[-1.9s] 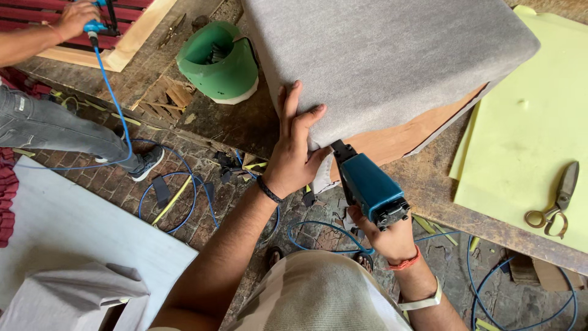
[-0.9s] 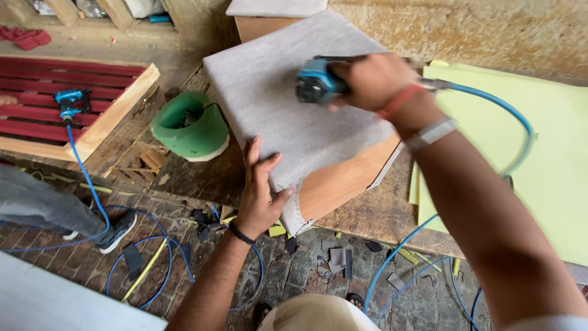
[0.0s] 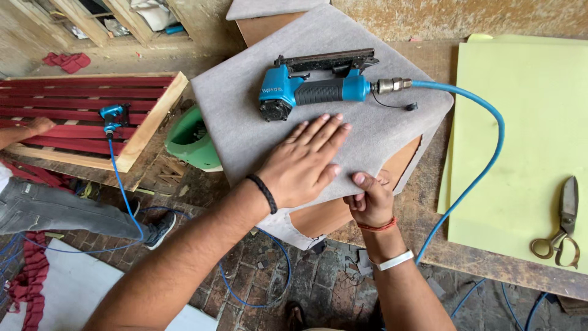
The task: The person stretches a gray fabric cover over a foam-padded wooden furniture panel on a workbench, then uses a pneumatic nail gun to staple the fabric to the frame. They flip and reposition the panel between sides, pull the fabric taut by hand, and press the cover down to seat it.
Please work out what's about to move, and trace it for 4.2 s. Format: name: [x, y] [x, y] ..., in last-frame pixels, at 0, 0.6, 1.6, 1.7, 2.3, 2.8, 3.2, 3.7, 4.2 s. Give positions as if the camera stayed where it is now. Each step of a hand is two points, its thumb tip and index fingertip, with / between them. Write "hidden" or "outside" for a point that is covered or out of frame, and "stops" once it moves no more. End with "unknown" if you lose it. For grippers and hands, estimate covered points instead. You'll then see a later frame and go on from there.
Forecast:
blue pneumatic staple gun: [312, 85] [300, 101] [396, 234] [390, 234] [389, 228] [350, 248] [330, 262] [357, 270] [488, 210]
wooden box panel with taut gray upholstery: [317, 129] [302, 147] [298, 144] [302, 145] [315, 152] [313, 161] [307, 176] [308, 155] [332, 133]
left hand: [335, 166]/[344, 123] [337, 190]/[362, 176] [329, 195]/[356, 181] [331, 199]/[357, 183] [308, 194]/[312, 154] [300, 226]/[319, 162] [274, 203]/[302, 164] [318, 185]/[311, 140] [410, 153]/[435, 115]
right hand: [360, 175]/[359, 191] [308, 128]/[316, 76] [376, 263]/[384, 253] [375, 266]/[378, 252] [375, 259]/[375, 250] [342, 280]/[347, 258] [324, 293]/[327, 286] [346, 301]/[351, 284] [457, 229]/[462, 226]

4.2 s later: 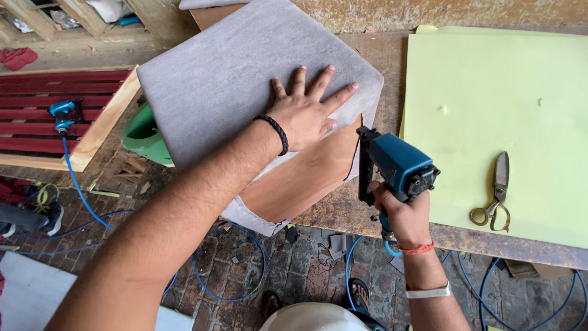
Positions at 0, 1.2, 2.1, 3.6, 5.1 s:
blue pneumatic staple gun: [397, 167] [385, 156] [388, 160] [399, 184] hidden
wooden box panel with taut gray upholstery: [262, 106] [284, 106] [286, 109] [271, 115] [246, 153]
left hand: [333, 122]/[351, 86] [326, 137]/[370, 87] [317, 92]/[339, 73] [316, 87]/[334, 69] [116, 182]/[105, 176]
right hand: [376, 187]/[380, 185] [368, 175]/[367, 163] [371, 182]/[372, 167] [364, 103]/[359, 84] [249, 202]/[262, 162]

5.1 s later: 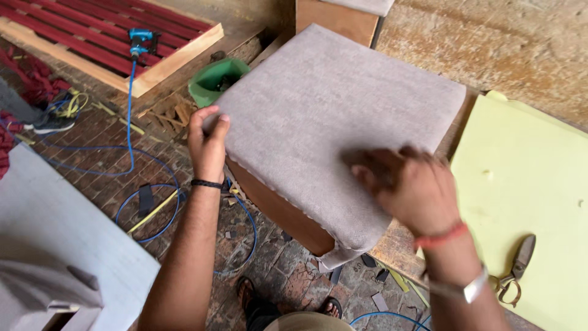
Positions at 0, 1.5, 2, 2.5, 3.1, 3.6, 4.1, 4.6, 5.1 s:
wooden box panel with taut gray upholstery: [335, 138] [233, 270] outside outside outside stops
left hand: [225, 119]/[217, 110] [92, 323]/[112, 313] outside outside outside [185, 329]/outside [124, 318]/[128, 323] [3, 329]/outside outside
right hand: [354, 178]/[370, 150] [217, 188]/[228, 189] [121, 324]/[139, 324] outside [135, 297]/[156, 288] [134, 273]/[142, 274] [39, 267]/[51, 269] outside outside

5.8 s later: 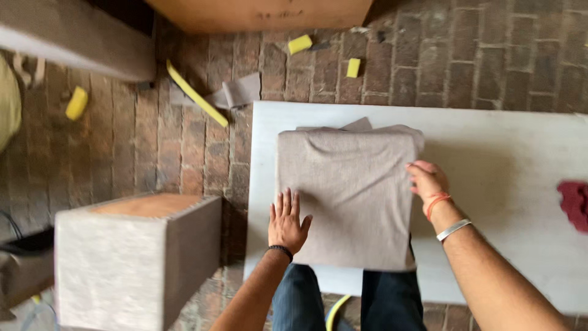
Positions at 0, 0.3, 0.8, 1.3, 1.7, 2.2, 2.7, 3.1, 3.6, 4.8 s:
wooden box panel with loose gray fabric cover: [347, 195] [342, 200] [340, 203] [346, 199] [350, 193] [364, 186] [386, 188] [395, 187] [391, 201] outside
left hand: [309, 217]/[294, 193] [336, 166]/[321, 143] [334, 163]/[319, 140] [356, 187]/[344, 164] [342, 211]/[337, 187] [283, 189]/[275, 203] [327, 191]/[330, 201] [361, 187]/[368, 205] [348, 207]/[356, 220] outside
right hand: [407, 166]/[409, 164] [413, 133]/[413, 139] [397, 126]/[401, 129] [405, 125]/[412, 129] [348, 130]/[347, 114] [311, 163]/[305, 131] [377, 158]/[381, 127] [422, 139]/[444, 117] [462, 175]/[481, 181] [157, 231]/[160, 214]

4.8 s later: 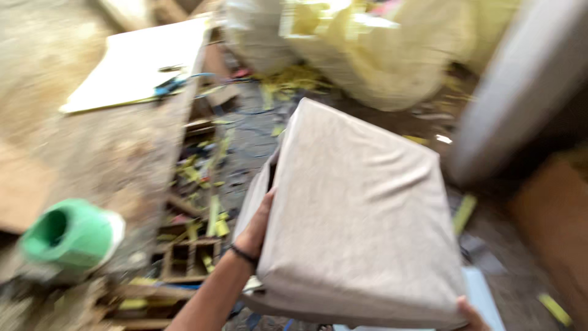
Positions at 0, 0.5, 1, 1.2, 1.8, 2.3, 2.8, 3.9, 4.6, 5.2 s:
wooden box panel with loose gray fabric cover: [358, 211] [246, 111] [159, 99] [128, 91] [81, 92] [76, 81] [83, 77] [80, 77] [89, 104] [97, 106]
left hand: [274, 189]/[298, 199] [160, 114]/[181, 121] [41, 87]/[48, 82] [41, 100]/[20, 99] [31, 125]/[23, 137] [53, 107]/[48, 135] [110, 112]/[72, 105] [118, 68]/[86, 75] [12, 145]/[23, 152] [24, 166]/[26, 175]
right hand: [463, 283]/[448, 270] [338, 109]/[328, 109] [173, 10]/[162, 24] outside/[101, 11] [105, 65]/[92, 62] [100, 57]/[85, 57] [124, 57]/[116, 57] [125, 46]/[123, 45] [133, 68]/[134, 65] [142, 66]/[144, 63]

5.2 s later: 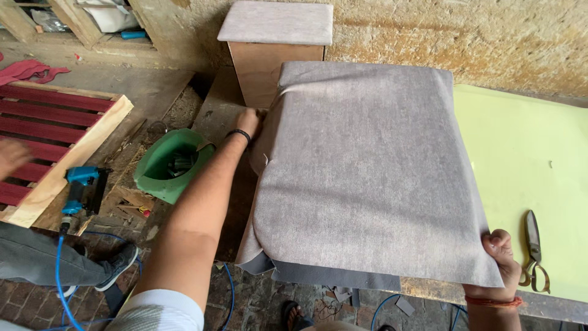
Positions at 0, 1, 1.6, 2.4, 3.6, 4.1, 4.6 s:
blue pneumatic staple gun: [478, 265] [478, 265] [478, 265] hidden [435, 229] [442, 235] [432, 217]
wooden box panel with loose gray fabric cover: [367, 175] [372, 167] [355, 164] [367, 168] [376, 181] [374, 182] [378, 159]
left hand: [266, 113]/[261, 116] [398, 227]/[395, 220] [391, 207]/[391, 203] [424, 172]/[405, 151] [410, 244]/[413, 171] [400, 238]/[410, 172] [427, 212]/[412, 172]
right hand: [488, 243]/[495, 250] [466, 230]/[458, 218] [441, 222]/[407, 197] [446, 240]/[448, 233] [439, 241]/[439, 241] [453, 252]/[447, 240] [425, 231]/[429, 214]

